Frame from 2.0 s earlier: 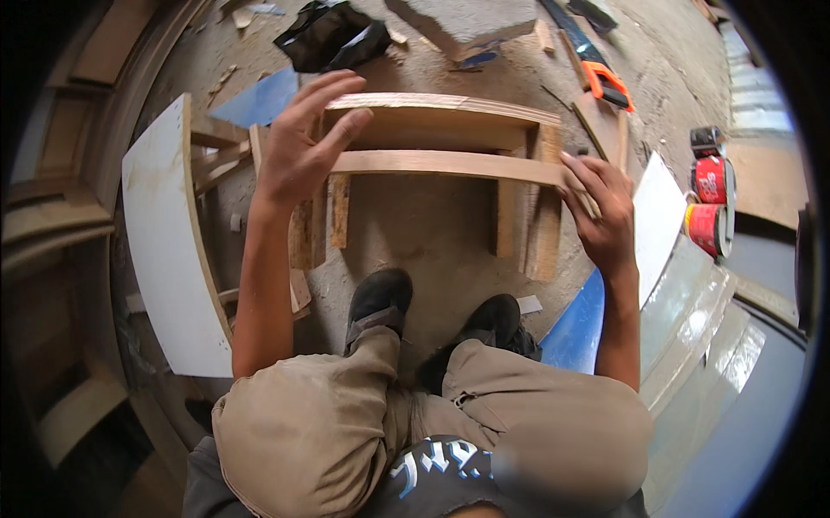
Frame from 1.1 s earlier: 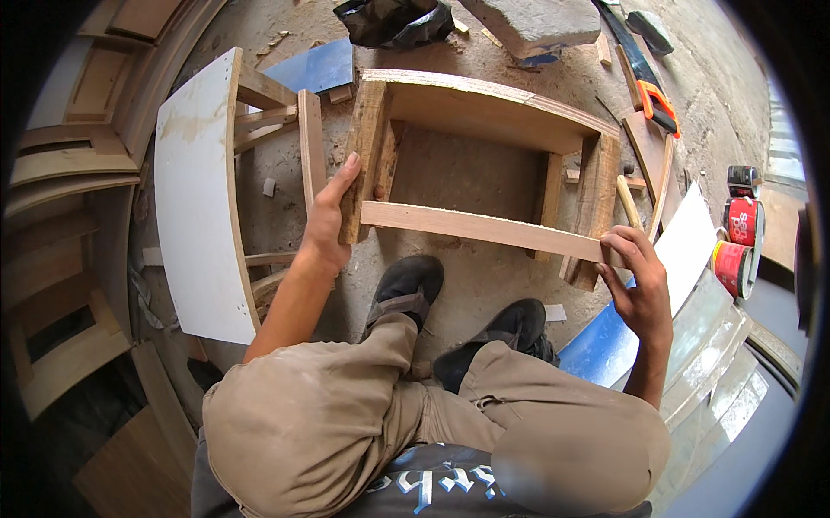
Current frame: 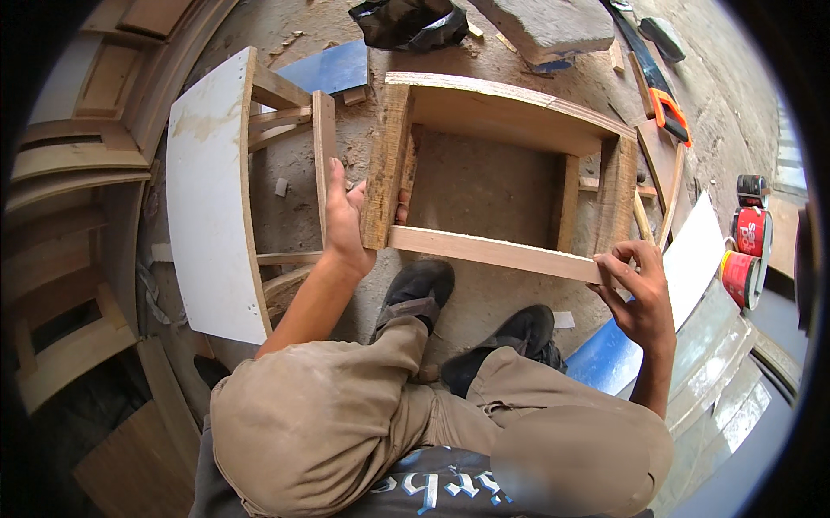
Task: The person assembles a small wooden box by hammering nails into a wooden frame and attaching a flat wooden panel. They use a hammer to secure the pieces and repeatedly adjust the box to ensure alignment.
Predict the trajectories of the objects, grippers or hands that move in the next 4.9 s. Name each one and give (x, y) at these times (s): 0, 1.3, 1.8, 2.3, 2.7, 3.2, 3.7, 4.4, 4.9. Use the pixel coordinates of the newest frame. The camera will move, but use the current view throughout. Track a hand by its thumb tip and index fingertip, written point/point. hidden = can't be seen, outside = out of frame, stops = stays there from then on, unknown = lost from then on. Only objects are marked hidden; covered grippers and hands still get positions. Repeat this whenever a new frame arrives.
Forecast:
light wooden strip: (499, 253) (504, 257) (503, 257) (505, 254) (504, 256) (501, 256) (497, 254) (521, 240) (508, 239)
wooden box frame with plywood panel and four legs: (499, 148) (502, 147) (501, 146) (501, 146) (501, 146) (502, 149) (507, 151) (522, 153) (505, 146)
left hand: (336, 161)/(399, 175) (363, 169)/(411, 179) (371, 171)/(408, 175) (369, 173)/(401, 169) (368, 170)/(405, 174) (368, 174)/(408, 177) (364, 165)/(370, 143) (429, 248)/(426, 214) (427, 248)/(396, 161)
right hand: (603, 281)/(604, 256) (607, 288)/(608, 260) (606, 290)/(607, 259) (607, 290)/(607, 260) (607, 291)/(606, 259) (606, 290)/(606, 261) (602, 289)/(598, 260) (607, 271)/(614, 246) (610, 271)/(615, 242)

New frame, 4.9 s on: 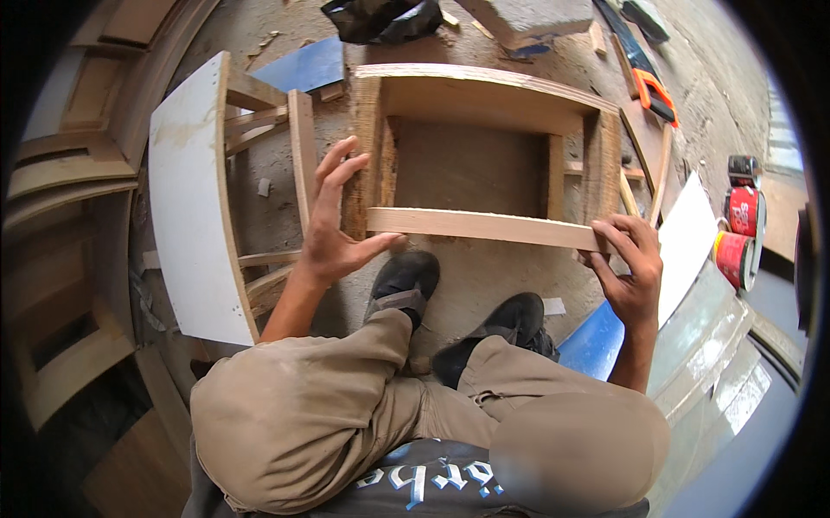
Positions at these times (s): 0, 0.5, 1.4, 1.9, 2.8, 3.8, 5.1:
light wooden strip: (488, 227) (459, 217) (459, 218) (498, 219) stops
left hand: (406, 240)/(369, 154) (294, 184)/(346, 150) (375, 211)/(384, 168) (363, 204)/(379, 171) (361, 199)/(380, 167) (357, 200)/(377, 167) (323, 189)/(340, 154)
right hand: (597, 256)/(600, 225) (576, 256)/(579, 221) (569, 250)/(572, 215) (680, 239)/(644, 203) (618, 221)/(613, 193) (623, 213)/(605, 192) (626, 233)/(613, 216)

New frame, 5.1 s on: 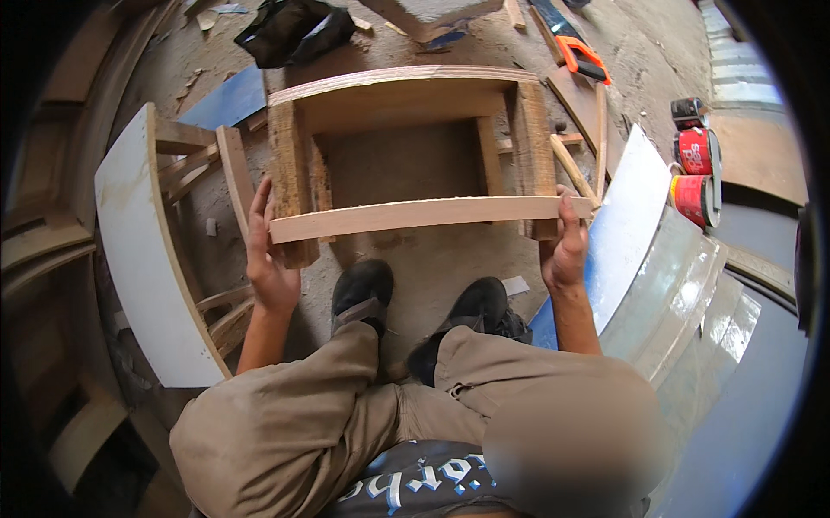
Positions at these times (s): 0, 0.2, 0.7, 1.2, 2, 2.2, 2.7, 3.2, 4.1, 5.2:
wooden box frame with plywood panel and four legs: (406, 135) (416, 131) (420, 125) (417, 129) (419, 128) (418, 128) (416, 128) (415, 128) (418, 126) (411, 135)
left hand: (257, 220)/(269, 182) (264, 231)/(272, 206) (278, 230)/(278, 199) (277, 232)/(297, 193) (268, 229)/(297, 188) (277, 230)/(282, 187) (282, 231)/(285, 195) (279, 223)/(309, 188) (280, 237)/(272, 199) (277, 241)/(264, 199)

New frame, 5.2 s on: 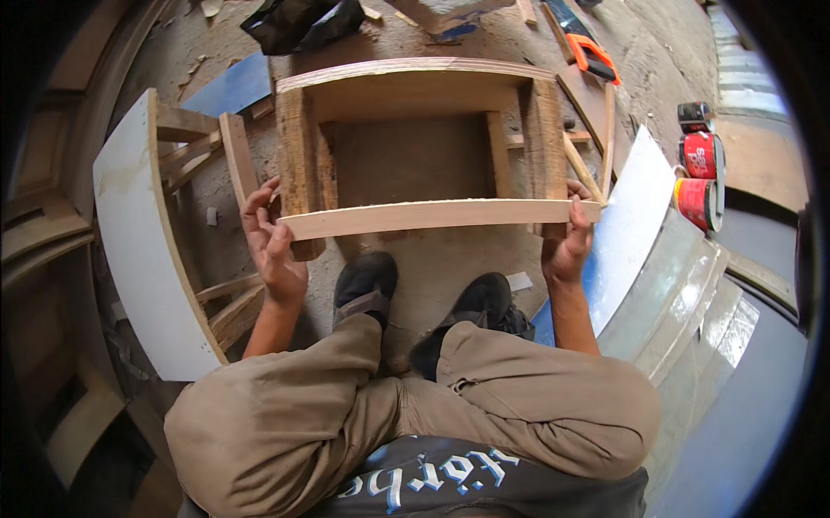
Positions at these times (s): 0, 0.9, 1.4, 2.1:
light wooden strip: (440, 214) (443, 212) (444, 215) (602, 235)
left hand: (282, 232)/(268, 189) (276, 225)/(298, 184) (271, 227)/(302, 183) (301, 214)/(328, 211)
right hand: (580, 204)/(569, 180) (571, 206)/(540, 180) (579, 204)/(565, 182) (704, 245)/(692, 247)

